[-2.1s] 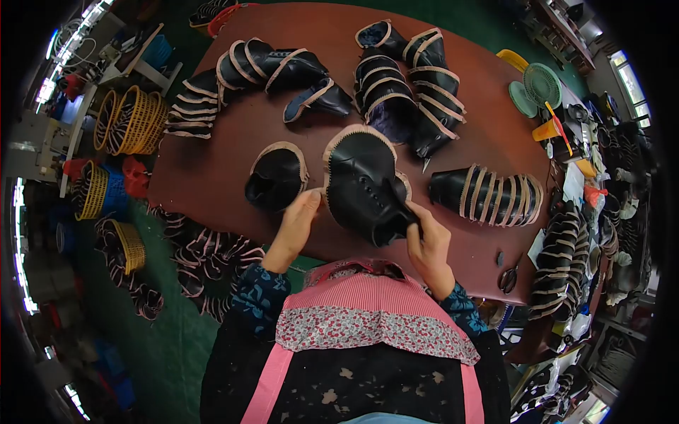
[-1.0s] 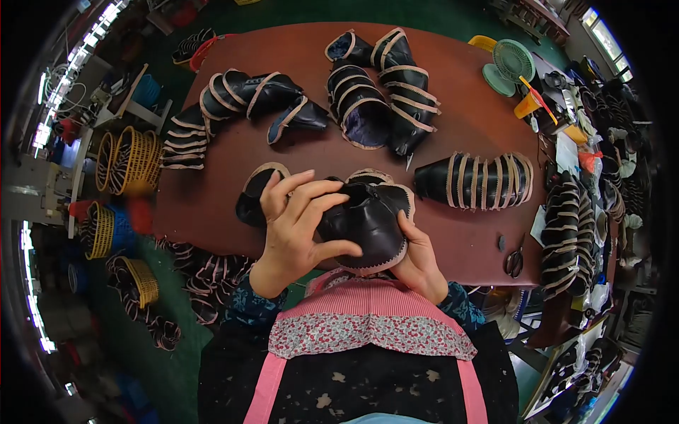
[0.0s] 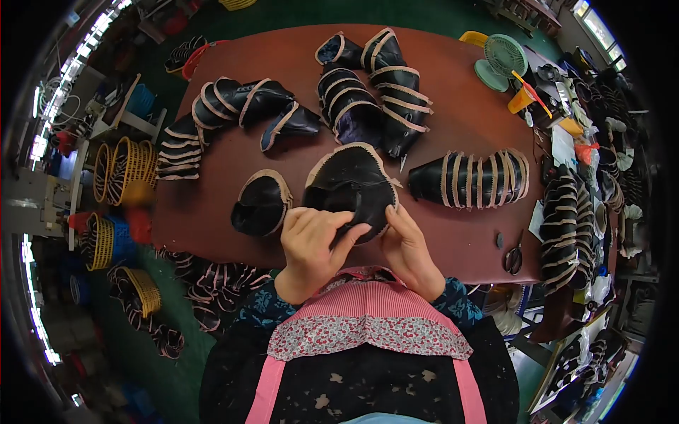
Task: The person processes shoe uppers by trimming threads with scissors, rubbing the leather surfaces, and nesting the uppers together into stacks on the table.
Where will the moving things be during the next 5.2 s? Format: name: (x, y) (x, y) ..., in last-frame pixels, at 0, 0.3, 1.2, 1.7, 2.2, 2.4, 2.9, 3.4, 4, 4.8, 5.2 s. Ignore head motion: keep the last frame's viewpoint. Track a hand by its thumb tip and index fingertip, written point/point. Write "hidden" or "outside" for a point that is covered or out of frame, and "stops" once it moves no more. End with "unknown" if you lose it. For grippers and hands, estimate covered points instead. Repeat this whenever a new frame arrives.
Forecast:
black scissors: (515, 254) (515, 254) (515, 254) (515, 254) (511, 249) (481, 249) (449, 267) (444, 264) (444, 261) (439, 260) (438, 260)
black leather shoe upper: (350, 196) (374, 242) (396, 279) (431, 278) (421, 266) (420, 264) (395, 274) (387, 275) (392, 276) (389, 282) (389, 285)
left hand: (362, 230)/(351, 219) (371, 241)/(382, 210) (379, 259)/(391, 242) (415, 254)/(424, 251) (408, 241)/(416, 244) (405, 236)/(415, 240) (394, 241)/(407, 239) (391, 244)/(404, 240) (391, 245)/(403, 240) (388, 249)/(398, 243) (389, 251)/(398, 246)
right hand: (398, 201)/(377, 190) (395, 204)/(374, 205) (403, 266)/(395, 268) (500, 258)/(503, 256) (510, 252)/(505, 252) (480, 267)/(490, 250) (465, 285)/(472, 258) (465, 281)/(465, 252) (466, 278)/(466, 249) (459, 277)/(460, 249) (458, 277)/(458, 249)

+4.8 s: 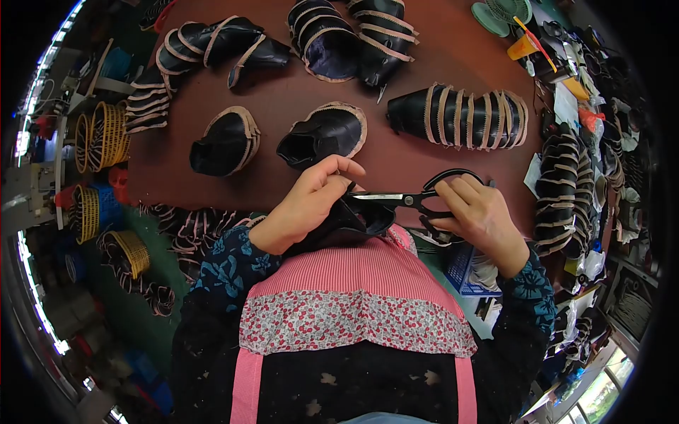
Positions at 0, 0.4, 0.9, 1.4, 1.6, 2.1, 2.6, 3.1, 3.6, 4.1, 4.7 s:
black scissors: (416, 199) (415, 199) (440, 184) (481, 201) stops
black leather shoe upper: (342, 220) (340, 225) (343, 225) (350, 206) (359, 188) (201, 116) (179, 113) (186, 130) (192, 142) (192, 142) hidden
black leather shoe upper: (323, 135) (323, 135) (323, 135) (323, 135) (323, 135) (323, 135) (323, 135) (311, 120) (319, 133) (324, 146) (209, 139)
left hand: (348, 180)/(362, 175) (348, 183)/(361, 177) (346, 188)/(359, 174) (317, 208)/(341, 172) (316, 192)/(321, 154) (209, 171)/(173, 153) (173, 161)/(160, 157) (230, 132)/(226, 122) (264, 120)/(291, 111) (271, 150)/(267, 126) (198, 139)/(184, 130)
right hand: (439, 222)/(440, 185) (438, 222)/(438, 185) (441, 210)/(448, 185) (455, 185)/(458, 178) (386, 159)/(360, 165) (242, 130)/(226, 134) (284, 149)/(298, 120) (357, 148)/(344, 124) (376, 132)/(339, 124) (374, 127)/(336, 121) (323, 153)/(337, 143)

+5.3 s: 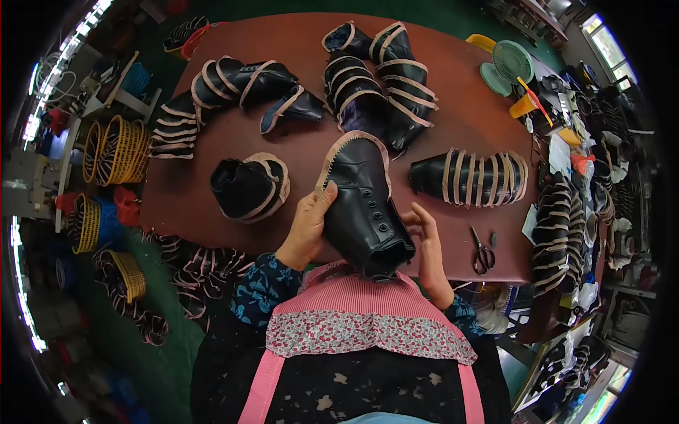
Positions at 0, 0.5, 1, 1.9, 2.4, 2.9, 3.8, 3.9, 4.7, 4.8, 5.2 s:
small grey rubbing block: (493, 238) (493, 238) (491, 238) (453, 242) (447, 232) (469, 236) (463, 234) stops
black leather shoe upper: (364, 207) (372, 221) (440, 248) (454, 257) (456, 252) (435, 215) (330, 204) (238, 186) (239, 180) stops
black leather shoe upper: hidden (394, 198) (394, 198) (394, 198) (394, 198) (385, 198) (368, 196) (365, 196) (363, 199) (364, 184) (377, 179)
left hand: (332, 184)/(351, 188) (372, 189)/(372, 205) (441, 215)/(438, 233) (457, 229)/(460, 246) (454, 226)/(461, 236) (404, 198)/(420, 191) (307, 220)/(281, 221) (235, 193)/(213, 206) (341, 171)/(359, 170) (337, 163)/(360, 163) (340, 169)/(364, 161)
right hand: (415, 233)/(413, 207) (405, 241)/(400, 233) (491, 236)/(497, 241) (467, 249)/(470, 254) (468, 237)/(471, 239) (480, 226)/(476, 227) (379, 201)/(377, 169) (374, 193)/(376, 173) (416, 207)/(388, 214) (421, 205)/(381, 218) (416, 196)/(399, 187)

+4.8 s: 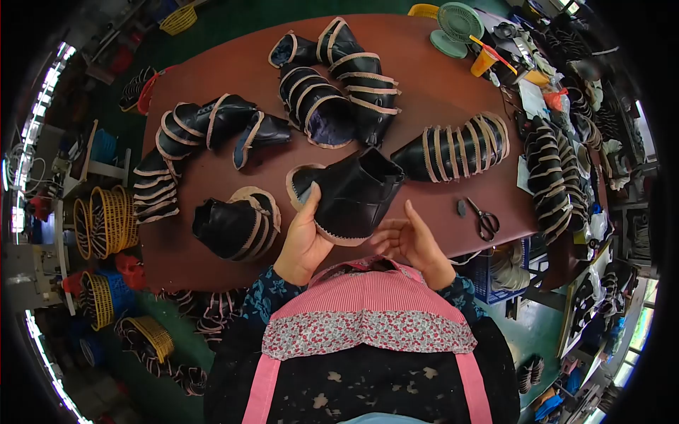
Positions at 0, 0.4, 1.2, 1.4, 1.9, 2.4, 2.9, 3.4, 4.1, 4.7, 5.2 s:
black leather shoe upper: (348, 197) (362, 189) (379, 230) (390, 234) (192, 216) (169, 253) (220, 245) (218, 259) (213, 261) stops
stack of nested black uppers: (251, 224) (251, 224) (251, 224) (251, 224) (251, 224) (213, 243) (267, 241) (264, 244) (225, 259) stops
black upper with blue lining: (261, 137) (261, 137) (261, 137) (261, 137) (261, 137) (261, 137) (261, 137) (247, 141) (318, 196) (283, 187) (277, 234)
left hand: (315, 186)/(338, 178) (319, 193)/(341, 176) (359, 214)/(349, 212) (384, 228)/(370, 221) (203, 199)/(190, 200) (162, 254)/(153, 251) (220, 242)/(226, 246) (212, 255)/(206, 254) (267, 202)/(285, 191) (228, 215)/(232, 197) (262, 227)/(251, 219)
right hand: (410, 201)/(374, 223) (402, 194)/(383, 190) (405, 217)/(380, 212) (409, 224)/(387, 214) (358, 223)/(353, 226) (261, 212)/(257, 216) (297, 216)/(305, 216) (249, 147)/(245, 141) (338, 212)/(320, 203) (304, 210)/(291, 189) (300, 277)/(282, 278)

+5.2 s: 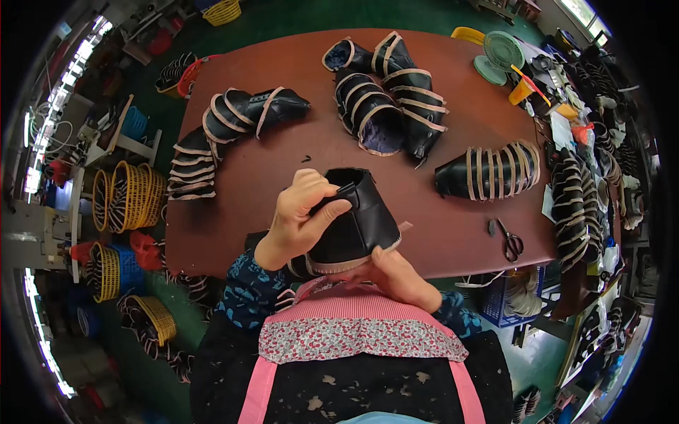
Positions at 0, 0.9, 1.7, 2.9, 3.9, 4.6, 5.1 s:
stack of nested black uppers: (297, 261) (297, 261) (311, 238) (301, 235) stops
black upper with blue lining: (352, 220) (361, 254) (370, 226) (369, 234) stops
black leather shoe upper: (281, 108) (281, 108) (281, 108) (316, 164) (370, 203) (382, 216) (427, 198)
left hand: (347, 209)/(337, 200) (352, 209)/(352, 212) (256, 238)/(244, 244) (283, 119)/(290, 115) (329, 179)/(348, 172) (347, 202)/(347, 182) (286, 184)/(281, 177)
right hand: (372, 264)/(351, 264) (406, 225)/(394, 221) (368, 233)/(366, 236) (320, 158)/(335, 130) (402, 210)/(380, 197) (423, 220)/(399, 203) (424, 207)/(426, 205)

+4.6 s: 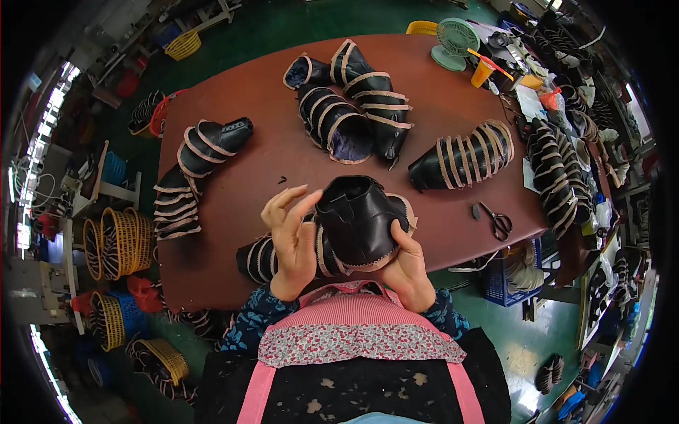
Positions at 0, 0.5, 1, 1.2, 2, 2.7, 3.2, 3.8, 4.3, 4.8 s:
stack of nested black uppers: (297, 258) (297, 258) (303, 252) (300, 251) (297, 246) (304, 246) (317, 243) (308, 246) (285, 244) (285, 244)
black leather shoe upper: (361, 223) (402, 193) (353, 231) (347, 231) (345, 223) (341, 225) (365, 227) (359, 221) (343, 215) (328, 210)
black upper with eyelets: (225, 137) (225, 137) (225, 137) (225, 137) (225, 137) (225, 137) (225, 137) (225, 137) (222, 135) (258, 127)
left hand: (317, 215)/(315, 197) (263, 208)/(259, 202) (247, 254)/(238, 259) (215, 232)/(203, 245) (234, 250)/(230, 245) (275, 255)/(299, 245) (325, 247)/(327, 220) (334, 249)/(350, 230) (339, 247)/(346, 238) (281, 179)/(271, 168)
right hand: (395, 219)/(371, 207) (400, 206)/(403, 204) (350, 231)/(353, 224) (362, 223)/(358, 225) (372, 220)/(370, 222) (384, 239)/(383, 238) (390, 242)/(387, 243) (350, 193)/(348, 195) (241, 139)/(251, 132) (302, 144)/(307, 143)

